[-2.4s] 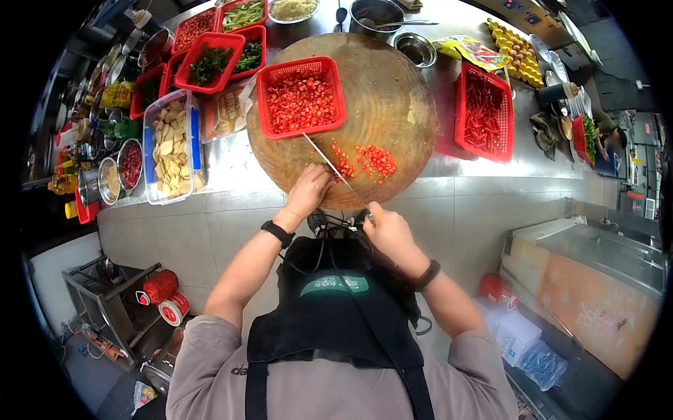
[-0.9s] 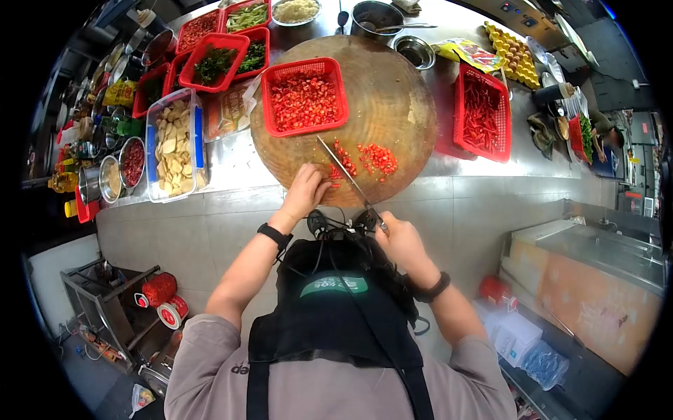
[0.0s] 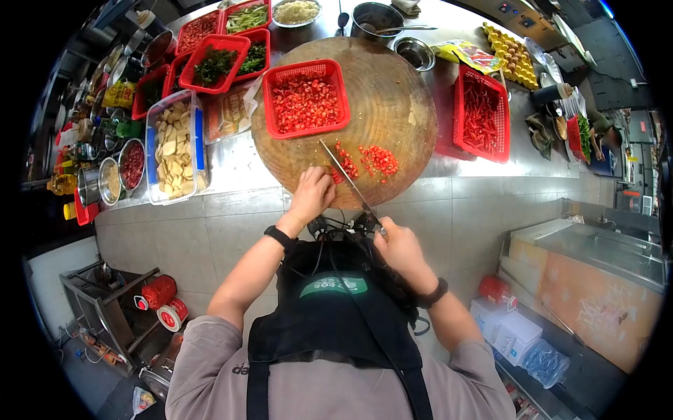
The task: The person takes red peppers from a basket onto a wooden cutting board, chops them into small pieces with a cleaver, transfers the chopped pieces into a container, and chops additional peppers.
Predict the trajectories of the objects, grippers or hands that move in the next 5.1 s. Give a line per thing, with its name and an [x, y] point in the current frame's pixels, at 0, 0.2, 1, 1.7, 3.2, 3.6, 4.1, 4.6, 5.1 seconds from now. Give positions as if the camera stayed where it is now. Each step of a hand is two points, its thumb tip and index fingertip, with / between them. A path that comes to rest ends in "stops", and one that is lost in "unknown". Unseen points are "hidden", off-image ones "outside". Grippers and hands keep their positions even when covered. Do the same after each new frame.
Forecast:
steel cleaver with wooden handle: [351, 183] [348, 185] [347, 186] [348, 183] [373, 179] [406, 173] [432, 166] [429, 163] [434, 164]
pile of chopped red peppers: [365, 163] [365, 163] [365, 163] [365, 163] [365, 163] [365, 164] [371, 162] [378, 162] [383, 162]
left hand: [333, 187]/[330, 183] [335, 188]/[331, 184] [331, 187]/[327, 184] [330, 188]/[326, 183] [332, 185]/[333, 182] [348, 158]/[353, 147] [341, 159]/[337, 144] [366, 142]/[360, 121] [361, 161]/[359, 149]
right hand: [377, 233]/[382, 230] [376, 235]/[380, 231] [377, 235]/[383, 231] [375, 234]/[380, 229] [396, 230]/[399, 230] [428, 216]/[423, 216] [449, 200]/[446, 202] stops

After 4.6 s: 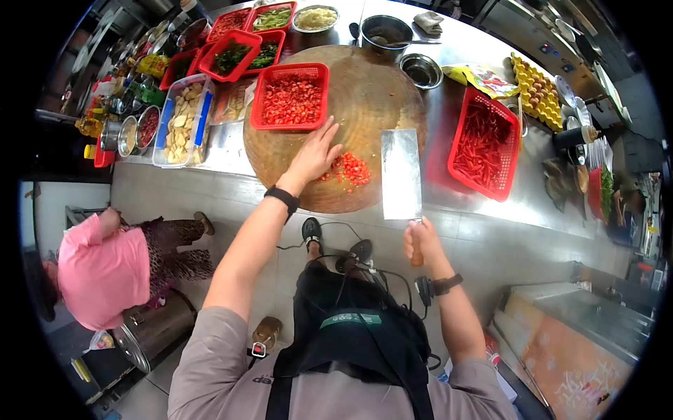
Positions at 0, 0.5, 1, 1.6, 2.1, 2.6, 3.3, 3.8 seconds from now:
steel cleaver with wooden handle: [402, 181] [410, 183] [349, 178] [341, 154] [314, 109] [364, 122] [362, 142] [290, 126]
pile of chopped red peppers: [347, 169] [348, 169] [334, 163] [329, 128] [273, 83] hidden hidden hidden
left hand: [338, 146]/[335, 124] [323, 162]/[325, 151] [338, 162]/[327, 142] [349, 139]/[348, 115] [284, 86]/[290, 73] [292, 137]/[300, 128] [294, 128]/[301, 124] [309, 146]/[318, 113]
right hand: [411, 223]/[409, 223] [415, 222]/[414, 224] [355, 218]/[351, 221] [333, 203]/[332, 203] [311, 151]/[313, 156] [358, 168]/[357, 172] [370, 206]/[378, 196] [316, 183]/[320, 161]

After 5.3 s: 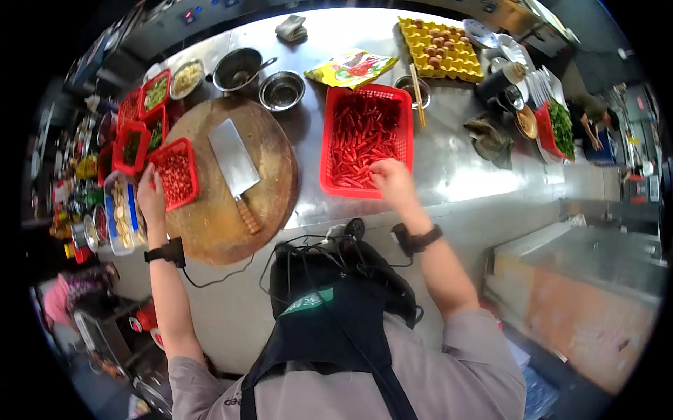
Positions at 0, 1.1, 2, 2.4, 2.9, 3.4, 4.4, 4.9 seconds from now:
steel cleaver with wooden handle: [234, 163] [234, 163] [234, 163] [234, 163] [234, 163] [235, 161] [246, 202] [241, 206]
bunch of red chili peppers: hidden [361, 167] [365, 163] [341, 161] [266, 201] [245, 210] [215, 224] [212, 220]
left hand: [159, 177]/[153, 165] [352, 151]/[360, 155] [366, 150]/[363, 152] [359, 159]/[358, 153] [265, 187]/[266, 191] [218, 218]/[218, 213] [212, 232]/[205, 227] [224, 230]/[219, 222]
right hand: [376, 175]/[372, 169] [377, 158]/[375, 148] [373, 145]/[371, 145] [364, 151]/[368, 148] [264, 181]/[268, 181] [240, 216]/[237, 187] [270, 250]/[269, 232] [267, 254]/[264, 237]

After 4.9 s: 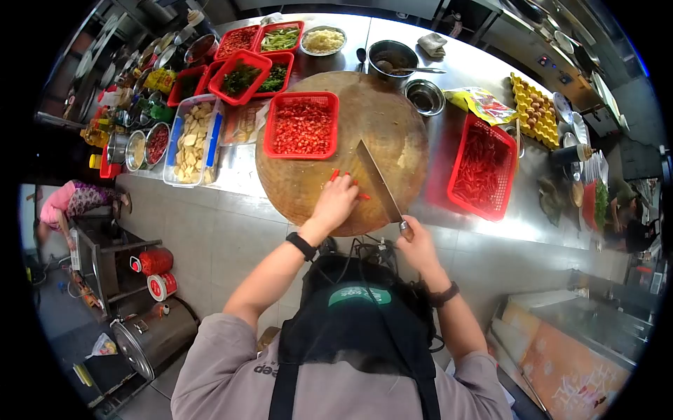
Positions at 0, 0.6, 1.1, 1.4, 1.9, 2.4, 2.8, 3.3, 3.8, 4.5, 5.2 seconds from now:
steel cleaver with wooden handle: [382, 185] [377, 186] [374, 189] [375, 188] [373, 197] [368, 198] [368, 199] [369, 196] [363, 201] [359, 201] [352, 194]
left hand: [356, 200]/[354, 191] [333, 181]/[326, 174] [336, 191]/[332, 184] [360, 201]/[347, 188] [343, 199]/[336, 189] [347, 199]/[340, 190] [353, 198]/[348, 192] [347, 198]/[342, 194] [346, 196]/[349, 185] stops
right hand: [401, 237]/[401, 220] [401, 238]/[401, 219] [403, 240]/[402, 222] [403, 239]/[402, 220] [408, 244]/[404, 225] [406, 245]/[401, 226] [408, 247]/[407, 227] [400, 244]/[396, 223] [395, 246]/[394, 227] [394, 246]/[394, 230] [384, 234]/[384, 223]

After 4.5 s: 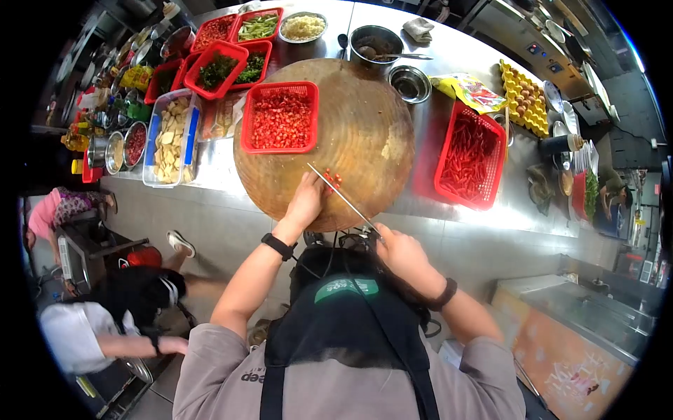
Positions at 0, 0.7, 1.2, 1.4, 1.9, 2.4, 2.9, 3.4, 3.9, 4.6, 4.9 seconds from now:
steel cleaver with wooden handle: [342, 196] [334, 189] [327, 185] [334, 191] [331, 185] [331, 183] [331, 197] [324, 186] [324, 186] [332, 197] [329, 195]
left hand: [328, 190]/[333, 179] [330, 190]/[329, 181] [329, 191]/[326, 186] [328, 191]/[323, 188] [327, 193]/[322, 189] [326, 199]/[320, 194] stops
right hand: [379, 243]/[378, 226] [369, 230]/[369, 218] [361, 229]/[362, 218] [369, 232]/[370, 222] [362, 223]/[365, 218] [361, 224]/[364, 218] [369, 238]/[371, 229] [360, 227]/[364, 221] [358, 226]/[362, 220] [367, 240]/[373, 235] [360, 241]/[366, 234]

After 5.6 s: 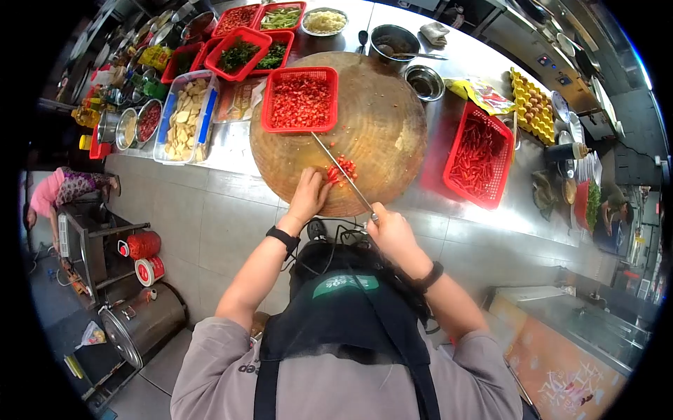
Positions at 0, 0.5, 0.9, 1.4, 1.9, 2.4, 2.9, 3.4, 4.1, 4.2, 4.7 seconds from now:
steel cleaver with wooden handle: [344, 173] [339, 176] [339, 172] [337, 172] [332, 179] [334, 172] [326, 178] [330, 184] [324, 185] stops
right hand: [370, 221]/[376, 216] [365, 223]/[371, 217] [363, 219]/[368, 213] [360, 216]/[366, 210] [357, 227]/[365, 222] [354, 223]/[361, 218] [352, 229]/[359, 223] [356, 232]/[361, 226] [352, 231]/[358, 227] [350, 226]/[355, 221] [349, 227]/[355, 222]

